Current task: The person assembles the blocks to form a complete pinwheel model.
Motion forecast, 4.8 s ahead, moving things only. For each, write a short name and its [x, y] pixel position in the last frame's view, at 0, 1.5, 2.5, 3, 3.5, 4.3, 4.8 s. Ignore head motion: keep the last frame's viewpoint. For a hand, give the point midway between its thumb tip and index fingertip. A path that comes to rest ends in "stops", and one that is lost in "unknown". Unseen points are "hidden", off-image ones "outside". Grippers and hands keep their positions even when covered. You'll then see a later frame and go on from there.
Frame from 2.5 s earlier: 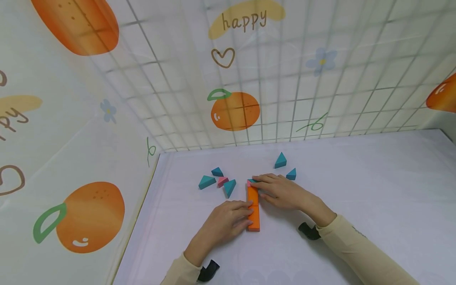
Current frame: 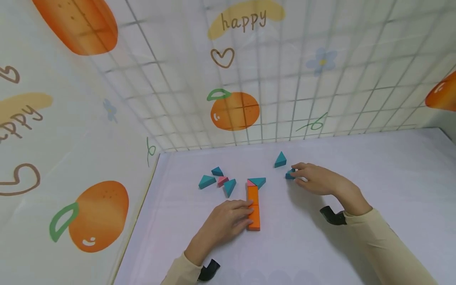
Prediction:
small blue triangular block: [290, 174] [278, 174] [266, 172] [261, 173] [255, 175] stops
right hand: [291, 179] [280, 178] [269, 177] [265, 179] [257, 182] stops

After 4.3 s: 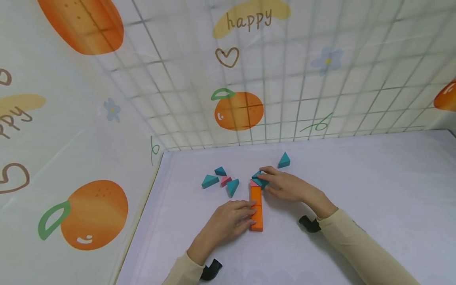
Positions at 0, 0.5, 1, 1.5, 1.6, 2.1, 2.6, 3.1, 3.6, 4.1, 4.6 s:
right hand: [259, 182] [260, 183] [260, 183] [259, 183] [259, 183] [259, 183] [260, 182] [284, 163] [285, 167] [281, 167] [279, 169]

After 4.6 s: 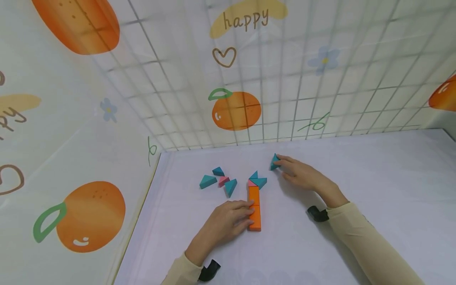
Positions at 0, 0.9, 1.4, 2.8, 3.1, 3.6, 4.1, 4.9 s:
large teal triangular block: [274, 162] [268, 161] [264, 162] [256, 163] [252, 166] [251, 168] stops
right hand: [277, 169] [269, 170] [264, 170] [255, 170] [251, 174] stops

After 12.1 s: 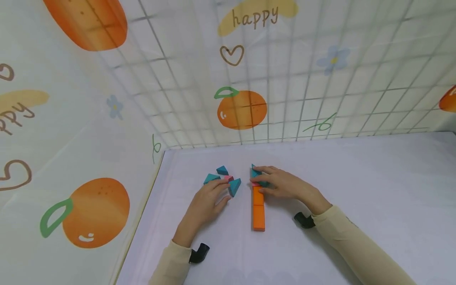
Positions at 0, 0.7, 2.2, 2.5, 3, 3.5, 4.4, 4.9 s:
small pink triangular block: [229, 178] [229, 178] [236, 183] [234, 185] [232, 189] [234, 188] [237, 185] [238, 183]
left hand: [230, 192] [235, 192] [236, 184] [235, 184] [231, 188] [234, 186] [235, 184] [233, 187]
right hand: [254, 186] [257, 205] [255, 210] stops

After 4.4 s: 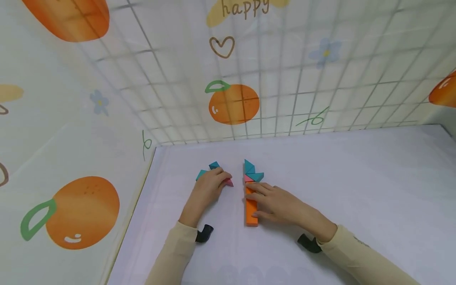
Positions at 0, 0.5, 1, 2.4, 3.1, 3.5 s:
small pink triangular block: [229, 182] [230, 180] [230, 178] [239, 171] stops
right hand: [248, 206] [248, 206] [248, 206] [247, 206] [248, 220] [248, 220]

